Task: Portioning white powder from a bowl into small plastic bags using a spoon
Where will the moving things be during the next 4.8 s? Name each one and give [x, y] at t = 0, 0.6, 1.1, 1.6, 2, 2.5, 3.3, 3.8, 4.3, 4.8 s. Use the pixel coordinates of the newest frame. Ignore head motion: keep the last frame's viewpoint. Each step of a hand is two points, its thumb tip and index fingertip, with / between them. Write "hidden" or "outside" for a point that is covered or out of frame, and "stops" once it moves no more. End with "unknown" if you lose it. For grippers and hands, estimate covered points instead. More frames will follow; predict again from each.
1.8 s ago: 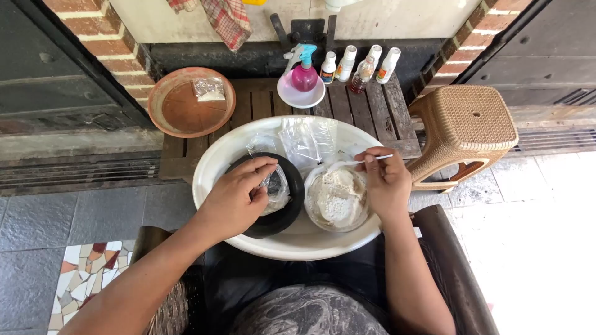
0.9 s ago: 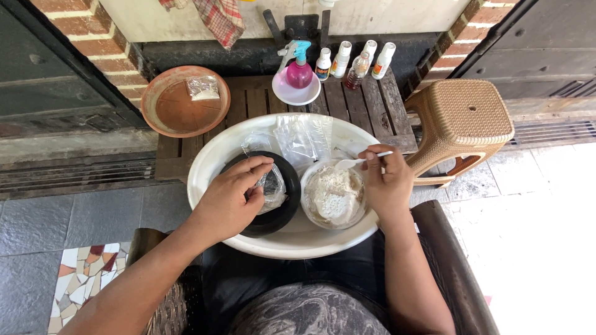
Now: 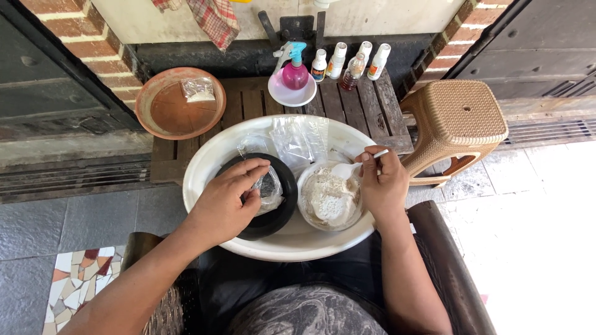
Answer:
white plastic spoon: [357, 165] [362, 163] [368, 163] [354, 170] [306, 180] [286, 194] [358, 171] [349, 175] stops
right hand: [370, 154]/[368, 153] [379, 150]/[377, 148] [389, 149]/[386, 147] [383, 152]/[379, 150] [325, 164]/[325, 166] [299, 196]/[293, 195] [372, 162]/[368, 155] [360, 166]/[354, 161] [362, 166]/[356, 162] [357, 167]/[351, 163]

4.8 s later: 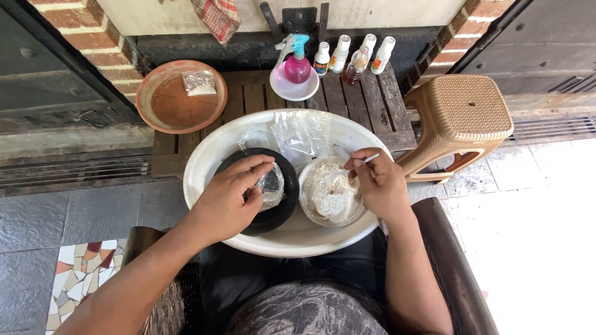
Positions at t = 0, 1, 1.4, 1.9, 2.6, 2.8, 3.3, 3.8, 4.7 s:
white plastic spoon: [349, 169] [361, 160] [356, 163] [355, 163] [356, 164] [358, 164] stops
right hand: [359, 163]/[354, 159] [380, 149]/[377, 146] [372, 151]/[371, 149] [369, 151]/[369, 147] [371, 150]/[371, 147] [373, 150]/[373, 145] [377, 149]/[376, 145] [376, 149]/[377, 145] [387, 150]/[385, 145]

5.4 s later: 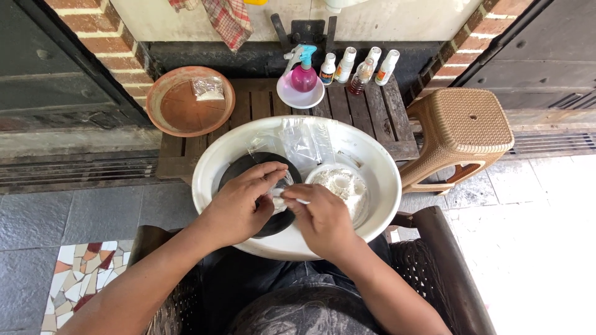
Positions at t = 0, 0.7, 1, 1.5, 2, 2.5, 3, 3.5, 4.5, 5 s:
white plastic spoon: [282, 197] [353, 171] [357, 170] [356, 171] [357, 172] [360, 169] [360, 169] [359, 167] [362, 167] [369, 168]
left hand: [269, 197]/[287, 174] [260, 191]/[279, 165] [262, 192]/[280, 165] [264, 190]/[282, 165] [263, 192]/[282, 167] [263, 192]/[281, 169] [263, 193]/[281, 169] [264, 193]/[282, 167] [264, 192]/[282, 169] [266, 197]/[284, 172]
right hand: [286, 200]/[281, 192] [363, 164]/[359, 157] [372, 161]/[368, 155] [369, 161]/[366, 156] [372, 160]/[370, 156] [375, 158]/[375, 155] [376, 158]/[375, 154] [376, 158]/[375, 153] [378, 156]/[378, 153] [394, 153]/[390, 150]

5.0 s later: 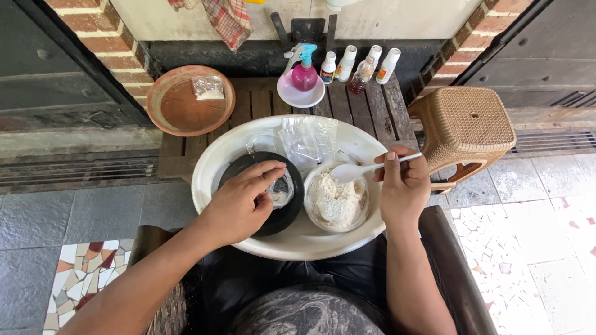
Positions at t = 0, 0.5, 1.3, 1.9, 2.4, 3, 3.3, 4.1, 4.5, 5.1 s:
white plastic spoon: [370, 167] [320, 181] [363, 164] [359, 167] [351, 174] [348, 179] [364, 171] [363, 168] [363, 170] [370, 167]
left hand: [266, 196]/[284, 172] [272, 197]/[289, 173] [258, 188]/[278, 161] [262, 193]/[281, 169] [263, 193]/[283, 169] [263, 192]/[283, 169] [262, 192]/[282, 168] [263, 193]/[283, 168] [265, 194]/[285, 169] [271, 198]/[291, 175]
right hand: [395, 152]/[391, 149] [338, 168]/[340, 164] [381, 157]/[379, 153] [374, 160]/[372, 156] [362, 167]/[358, 161] [361, 171]/[354, 158] [381, 161]/[377, 150] [380, 158]/[384, 149] [380, 157]/[385, 148] [392, 152]/[394, 146]

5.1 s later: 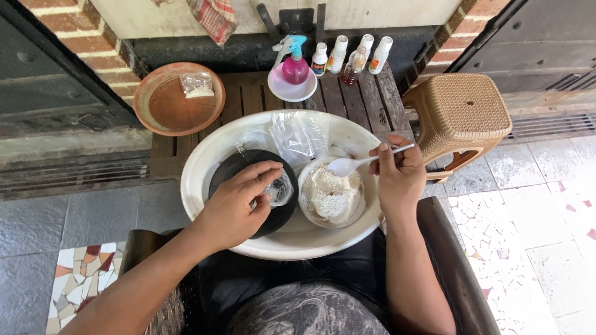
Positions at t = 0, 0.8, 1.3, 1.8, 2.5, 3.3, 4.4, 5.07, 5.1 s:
white plastic spoon: [365, 160] [367, 159] [362, 162] [371, 159] [313, 174] [362, 160] [354, 169] [351, 166] [348, 168]
small clear plastic bag: [279, 189] [280, 185] [280, 185] [281, 187] [280, 191] [273, 178] [275, 181] stops
left hand: [264, 197]/[283, 172] [266, 192]/[279, 169] [267, 191]/[280, 168] [269, 194]/[282, 170] [272, 192]/[282, 168] [257, 185]/[270, 159] [260, 188]/[275, 162] stops
right hand: [387, 143]/[389, 137] [389, 143]/[392, 139] [379, 147]/[383, 141] [395, 143]/[397, 138] [334, 159]/[337, 155] [376, 153]/[373, 146] [370, 155]/[363, 149] [364, 156]/[359, 150] [360, 158]/[355, 152]

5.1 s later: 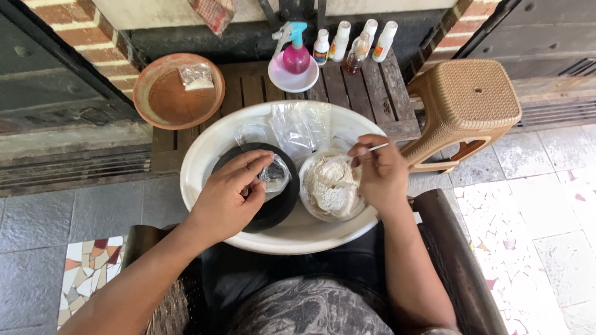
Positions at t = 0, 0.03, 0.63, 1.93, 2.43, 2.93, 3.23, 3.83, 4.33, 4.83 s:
white plastic spoon: [353, 158] [350, 160] [354, 158] [361, 152] [357, 153] [360, 152] [360, 153] [361, 154] [367, 153] [369, 153]
right hand: [366, 148]/[361, 142] [362, 149]/[356, 144] [367, 146]/[369, 138] [376, 142]/[377, 134] [374, 142]/[375, 134] [378, 141]/[378, 133] [376, 142]/[377, 134] [378, 141]/[379, 134] [385, 138]/[387, 131] [386, 137]/[388, 130]

